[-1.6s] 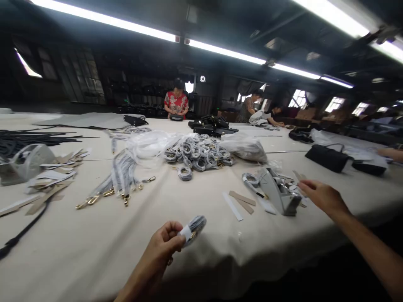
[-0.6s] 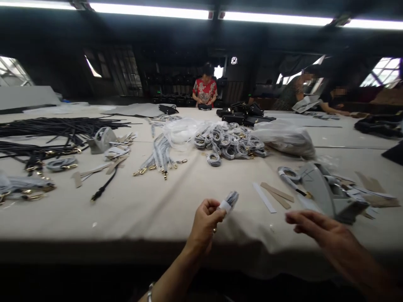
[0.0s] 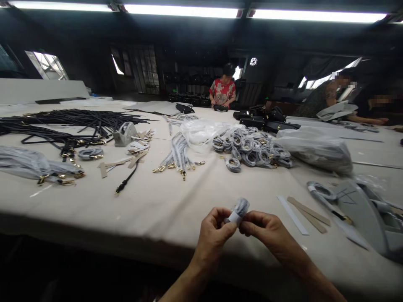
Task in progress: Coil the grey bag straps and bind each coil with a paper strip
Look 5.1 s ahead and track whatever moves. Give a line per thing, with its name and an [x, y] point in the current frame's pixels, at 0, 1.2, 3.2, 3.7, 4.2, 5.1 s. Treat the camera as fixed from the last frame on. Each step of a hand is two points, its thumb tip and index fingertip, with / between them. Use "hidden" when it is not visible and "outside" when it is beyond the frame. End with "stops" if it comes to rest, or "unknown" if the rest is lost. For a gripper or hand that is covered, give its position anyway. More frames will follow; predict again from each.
left hand: [236, 223]/[231, 218] [177, 201]/[183, 193] unknown
right hand: [239, 223]/[239, 227] [216, 138]/[218, 138] unknown

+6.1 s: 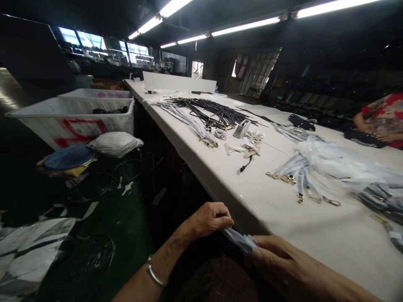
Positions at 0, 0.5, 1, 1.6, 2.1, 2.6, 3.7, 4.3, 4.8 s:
grey strap with gold clasps: [243, 242] [273, 187] [310, 166] [266, 206] [298, 242] [324, 263] [320, 258] [307, 245] [302, 252]
left hand: [238, 225]/[232, 231] [269, 247]/[253, 209] [258, 209]/[261, 209] [249, 225]/[256, 225] [284, 257]/[285, 254] [300, 267]/[308, 270] [306, 268]/[301, 275] [296, 246]/[298, 244] [291, 252]/[291, 249]
right hand: [248, 249]/[251, 271] [295, 168]/[267, 160] [340, 152]/[308, 140] [256, 225]/[264, 226] [285, 267]/[302, 269] [314, 295]/[328, 290] [306, 261]/[314, 275] [312, 239]/[312, 260] [297, 260]/[301, 276]

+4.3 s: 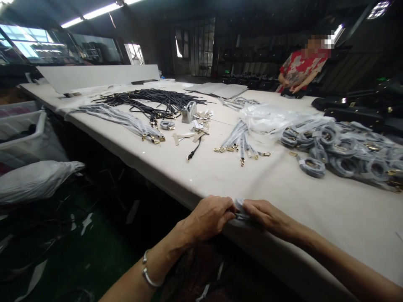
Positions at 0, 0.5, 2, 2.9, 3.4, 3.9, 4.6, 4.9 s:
grey strap with gold clasps: [241, 210] [239, 217] [266, 203] [266, 194] [266, 195] [272, 191] [294, 209] [290, 204]
brown and white paper strip: hidden hidden outside outside outside outside outside [377, 231]
left hand: [234, 215]/[235, 211] [230, 223]/[230, 220] [259, 208]/[264, 206] [261, 204]/[264, 203] [261, 201]/[264, 201] [273, 202]/[267, 200] [291, 211]/[288, 211] [289, 208]/[286, 210]
right hand: [242, 204]/[247, 219] [233, 229]/[242, 238] [279, 222]/[272, 215] [270, 213]/[270, 205] outside outside unknown

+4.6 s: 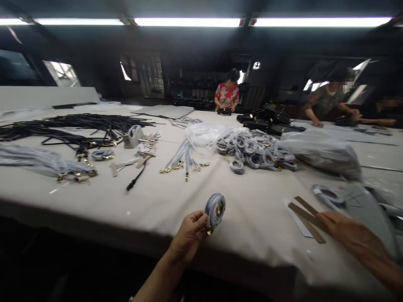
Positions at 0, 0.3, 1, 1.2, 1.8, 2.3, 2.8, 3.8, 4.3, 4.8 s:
grey strap with gold clasps: [215, 211] [212, 209] [213, 212] [213, 211] [216, 211] [215, 212] [215, 213] [267, 227] [270, 228] [275, 224]
brown and white paper strip: [275, 210] [255, 208] [204, 210] [209, 209] [214, 212] [217, 217] [231, 218] [265, 221] [265, 220] [266, 215]
left hand: [210, 215]/[213, 215] [208, 214]/[212, 214] [210, 226]/[209, 223] [215, 224]/[215, 216] [218, 225]/[219, 219] [215, 228]/[217, 219] [218, 228]/[220, 221] [263, 225]/[256, 223] [262, 223]/[256, 222] [264, 219]/[258, 218]

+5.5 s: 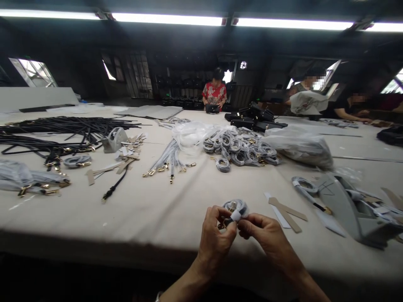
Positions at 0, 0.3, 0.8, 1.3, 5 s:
grey strap with gold clasps: [234, 212] [229, 208] [220, 197] hidden hidden
brown and white paper strip: [236, 216] [232, 215] [217, 200] hidden hidden
left hand: [231, 222]/[230, 218] [226, 219]/[228, 217] [219, 213]/[218, 204] [156, 206]/[161, 201] outside
right hand: [239, 221]/[240, 228] [228, 213]/[233, 215] [221, 197]/[225, 190] [203, 140]/[204, 145] outside

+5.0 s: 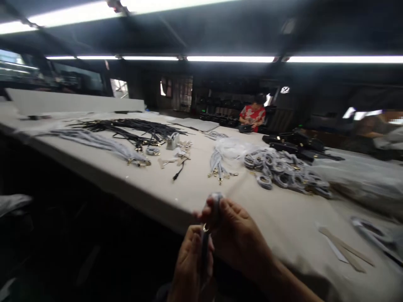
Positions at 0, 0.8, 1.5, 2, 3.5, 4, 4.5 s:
grey strap with gold clasps: [212, 216] [204, 235] [203, 212] [205, 224] [240, 235] [258, 250] [273, 249]
left hand: [206, 233]/[214, 238] [198, 229]/[200, 238] [191, 241]/[196, 231] unknown

